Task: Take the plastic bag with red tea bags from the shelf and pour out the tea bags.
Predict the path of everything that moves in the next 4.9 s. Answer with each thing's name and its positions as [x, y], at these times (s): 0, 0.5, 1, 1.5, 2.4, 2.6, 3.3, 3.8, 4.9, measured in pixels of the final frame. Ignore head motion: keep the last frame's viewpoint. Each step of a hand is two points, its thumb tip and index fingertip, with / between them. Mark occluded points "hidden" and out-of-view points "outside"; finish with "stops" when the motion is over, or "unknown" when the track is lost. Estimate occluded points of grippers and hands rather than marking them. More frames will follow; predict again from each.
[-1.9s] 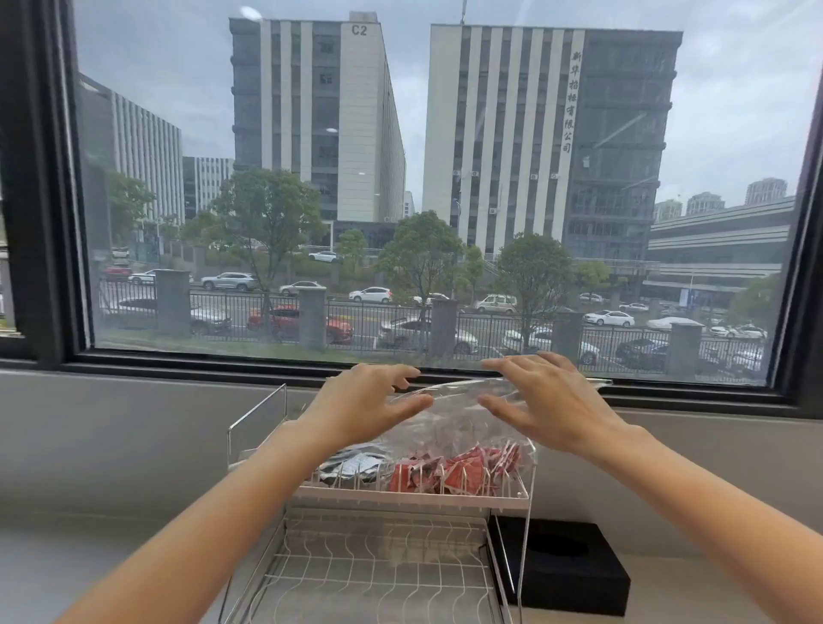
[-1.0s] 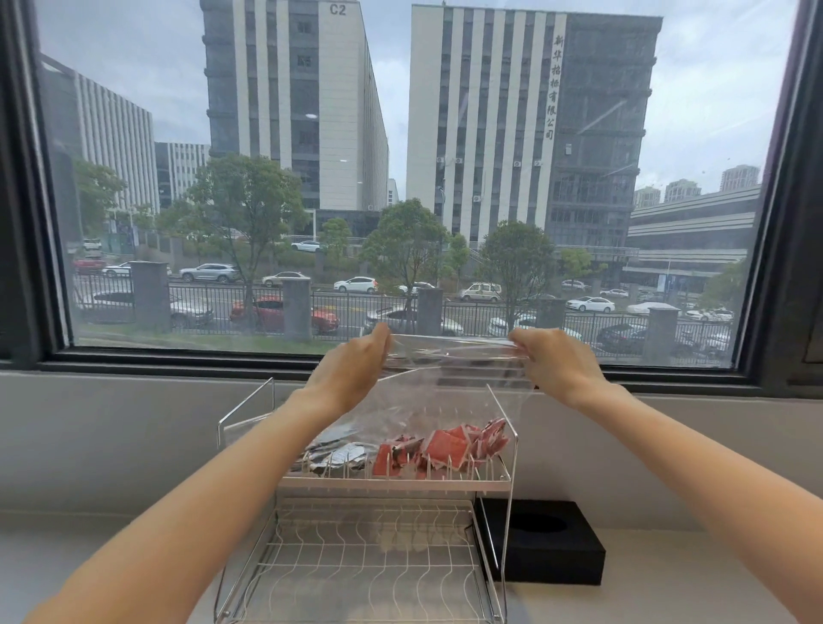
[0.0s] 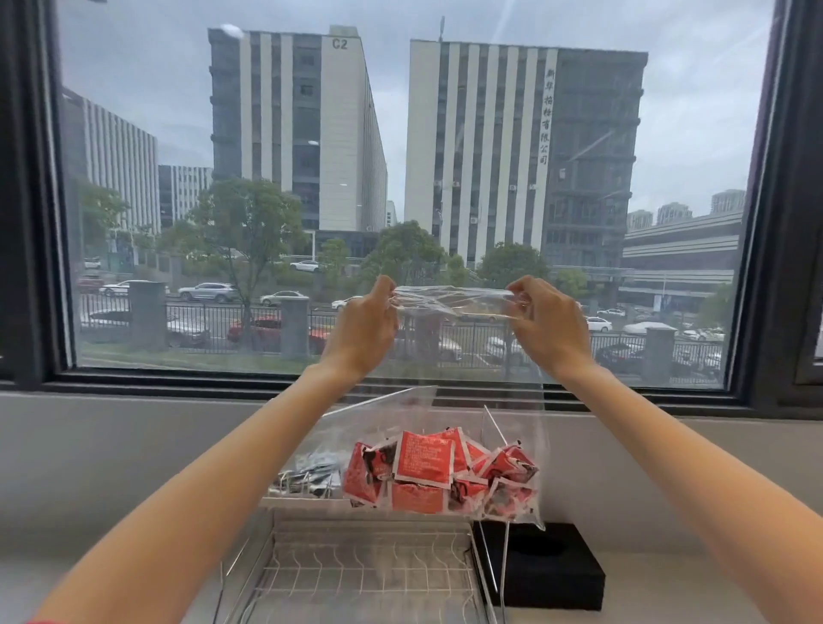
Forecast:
clear plastic zip bag for red tea bags: [446, 405] [456, 590] outside outside outside outside outside outside outside
bunch of red tea bags: [440, 473] outside outside outside outside outside outside outside outside
left hand: [386, 310]/[391, 303] [390, 494]/[393, 481] outside/[397, 601] [376, 596]/[382, 605] outside/[412, 607] outside/[412, 623] [383, 607]/[392, 619] [381, 607]/[391, 614] [367, 591]/[378, 606]
right hand: [511, 306]/[507, 297] [524, 486]/[519, 473] [556, 621]/[542, 620] [498, 604]/[495, 581] [429, 604]/[423, 591] [430, 594]/[421, 585] [487, 602]/[482, 579] [506, 538]/[501, 532] [566, 562]/[571, 509]

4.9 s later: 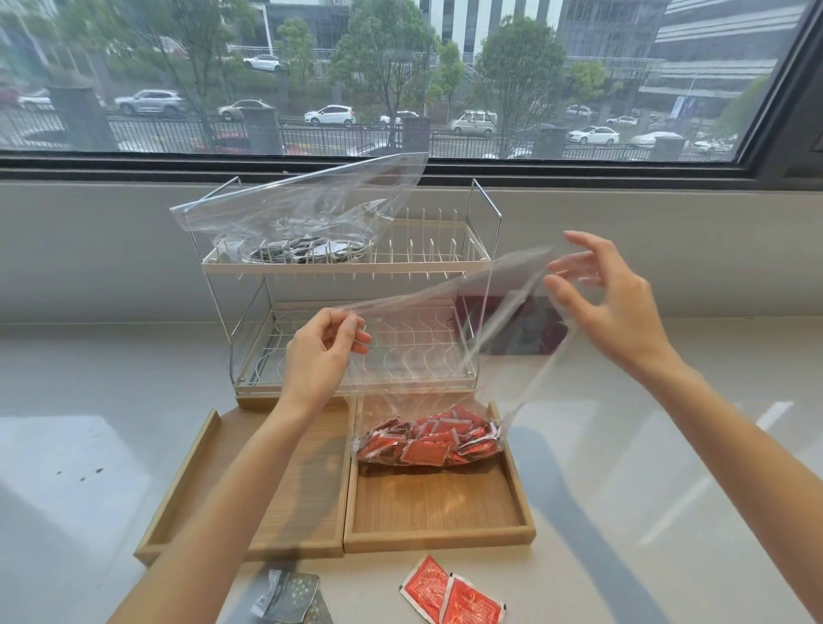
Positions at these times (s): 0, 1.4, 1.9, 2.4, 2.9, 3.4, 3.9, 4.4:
clear plastic zip bag for red tea bags: [444, 363] [434, 370] [443, 378] [435, 447] [438, 443] [435, 451] [439, 443] [439, 426]
bunch of red tea bags: [430, 439] [428, 441] [433, 455] [440, 510] [441, 486] [432, 471] [439, 443] [429, 425]
left hand: [352, 315]/[363, 324] [395, 459]/[382, 416] [398, 458]/[389, 442] [406, 488]/[382, 478] [395, 466]/[397, 463] [377, 477]/[384, 469] [376, 434]/[388, 420] [373, 416]/[379, 395]
right hand: [542, 277]/[554, 237] [450, 432]/[458, 408] [464, 456]/[469, 435] [480, 488]/[482, 481] [491, 452]/[494, 464] [483, 443]/[480, 460] [501, 408]/[482, 422] [506, 394]/[491, 400]

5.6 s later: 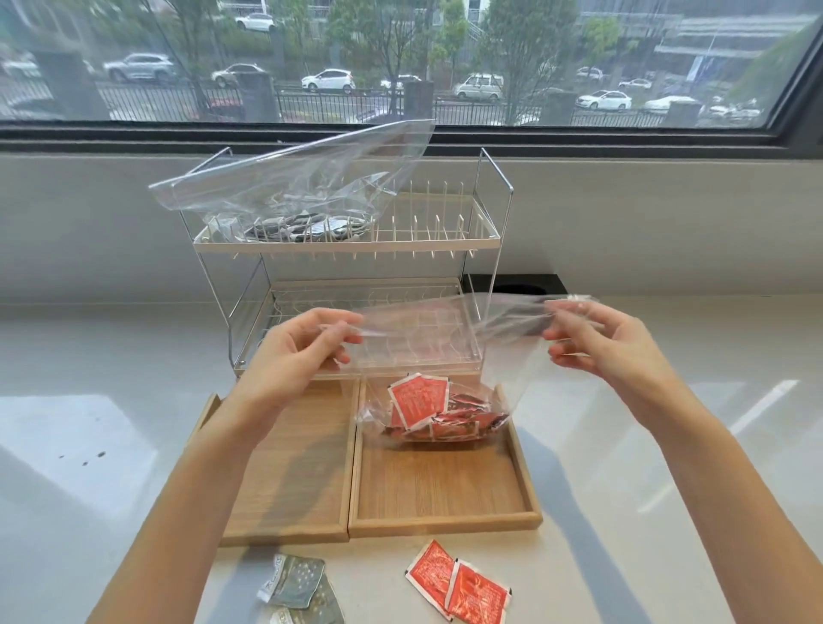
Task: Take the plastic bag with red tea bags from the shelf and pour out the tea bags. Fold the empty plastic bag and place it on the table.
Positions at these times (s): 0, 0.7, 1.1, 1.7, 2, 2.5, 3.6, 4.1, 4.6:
clear plastic zip bag for red tea bags: [444, 364] [445, 273] [447, 252] [432, 286] [423, 377] [424, 449] [421, 445] [441, 446] [545, 409]
bunch of red tea bags: [435, 412] [439, 444] stops
left hand: [350, 326]/[366, 317] [332, 196]/[351, 198] [322, 174]/[342, 175] [291, 303]/[322, 290] [284, 390]/[326, 423] [321, 508]/[319, 491] [336, 414]/[336, 385] [344, 402]/[352, 387] [447, 374]/[454, 365]
right hand: [552, 314]/[540, 305] [583, 196]/[557, 196] [597, 177]/[571, 165] [601, 247]/[557, 280] [523, 393]/[537, 370] [517, 495]/[513, 457] [512, 410]/[516, 386] [550, 406]/[542, 393] [673, 362]/[664, 362]

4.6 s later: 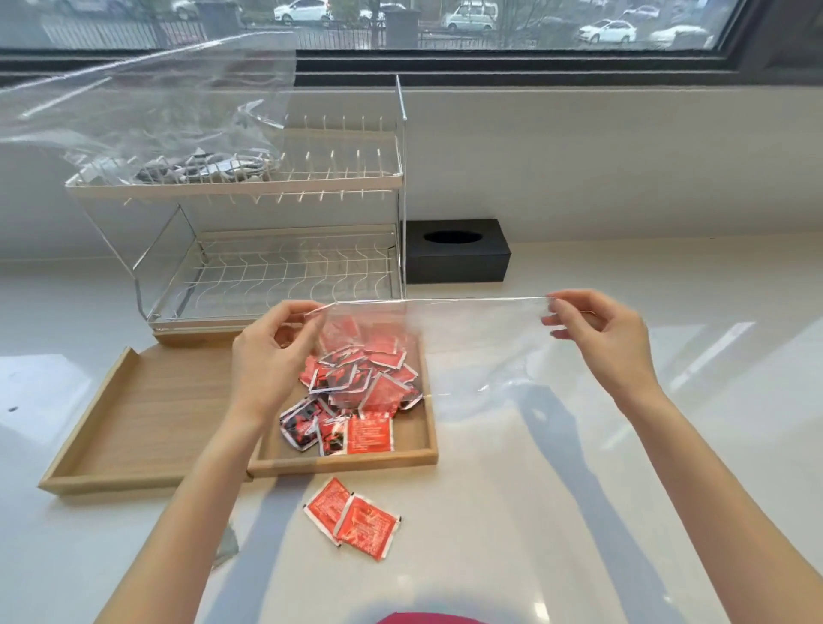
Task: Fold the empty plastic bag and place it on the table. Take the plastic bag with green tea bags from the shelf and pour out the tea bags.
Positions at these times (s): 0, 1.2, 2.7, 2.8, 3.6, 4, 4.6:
clear plastic zip bag for red tea bags: [431, 350] [499, 308] stops
clear plastic bag of green tea bags: [180, 116] [180, 116] [180, 116] [180, 116] [180, 116] [180, 116] [155, 52]
left hand: [323, 317]/[328, 308] [443, 351]/[441, 335] [499, 345]/[458, 305] [484, 347]/[444, 304] [205, 247]/[148, 191] [114, 179]/[23, 141] outside/[10, 59]
right hand: [557, 300]/[548, 299] [580, 344]/[565, 333] [527, 345]/[522, 300] [523, 344]/[515, 296] [308, 237]/[317, 186] [280, 147]/[308, 110] [279, 72]/[273, 76]

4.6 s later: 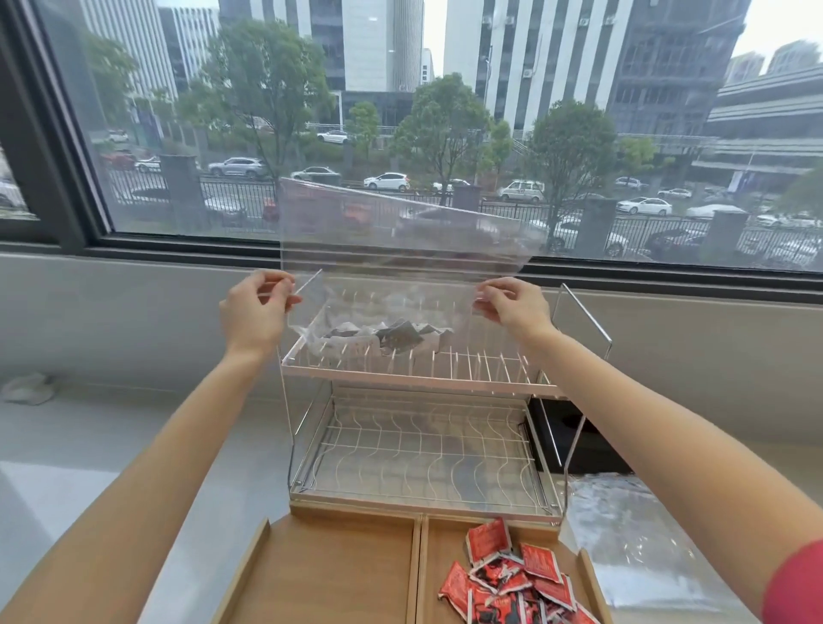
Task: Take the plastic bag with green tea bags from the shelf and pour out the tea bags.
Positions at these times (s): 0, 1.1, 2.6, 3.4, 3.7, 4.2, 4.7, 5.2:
clear plastic bag of green tea bags: [392, 273] [439, 575] outside [476, 623] outside [463, 610] [459, 590] [457, 610]
left hand: [286, 277]/[292, 278] [325, 539]/[326, 533] [484, 560]/[486, 527] [466, 558]/[473, 558] [459, 557]/[469, 561] [433, 542]/[441, 550] [391, 511]/[421, 542] [372, 503]/[416, 540]
right hand: [486, 290]/[476, 290] [566, 537]/[560, 523] [483, 569]/[474, 601] [508, 509]/[485, 525] [515, 573]/[496, 589] [559, 522]/[516, 548] [593, 554]/[582, 563] [582, 604]/outside

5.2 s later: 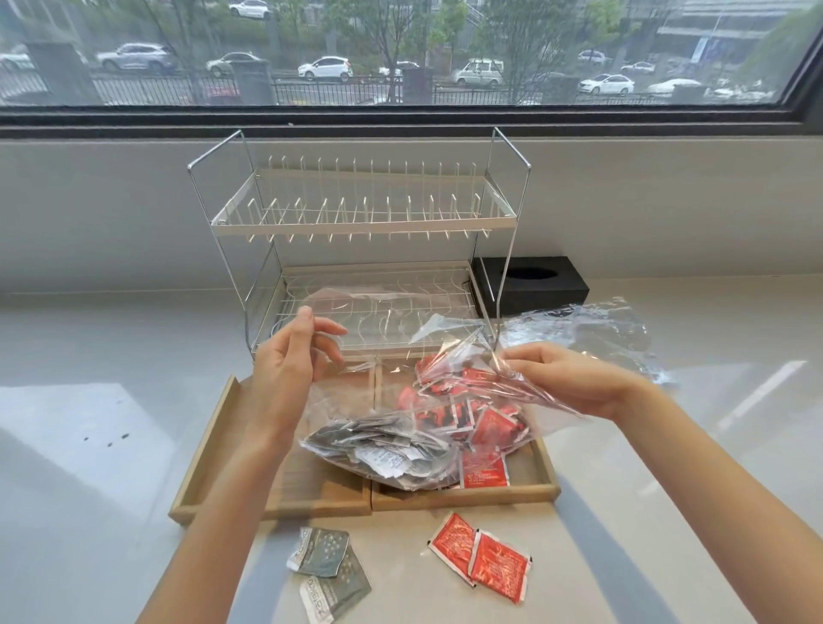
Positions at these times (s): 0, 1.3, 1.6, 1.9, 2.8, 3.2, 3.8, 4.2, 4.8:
clear plastic bag of green tea bags: [399, 399] [380, 372] [373, 386] [373, 388] [350, 378] [312, 411] [309, 413] [319, 442] [305, 408]
left hand: [305, 306]/[348, 331] [265, 297]/[312, 317] [274, 358]/[290, 335] [311, 439]/[307, 390] [279, 428]/[285, 410] [268, 470]/[260, 447] [256, 448]/[245, 422] [265, 476]/[256, 471] [224, 407]/[226, 389]
right hand: [489, 364]/[477, 387] [429, 468]/[424, 418] [431, 447]/[422, 428] [429, 430]/[425, 417] [408, 404]/[415, 396] [367, 425]/[389, 414] [373, 413]/[391, 403] [379, 437]/[389, 430] [381, 357]/[379, 353]

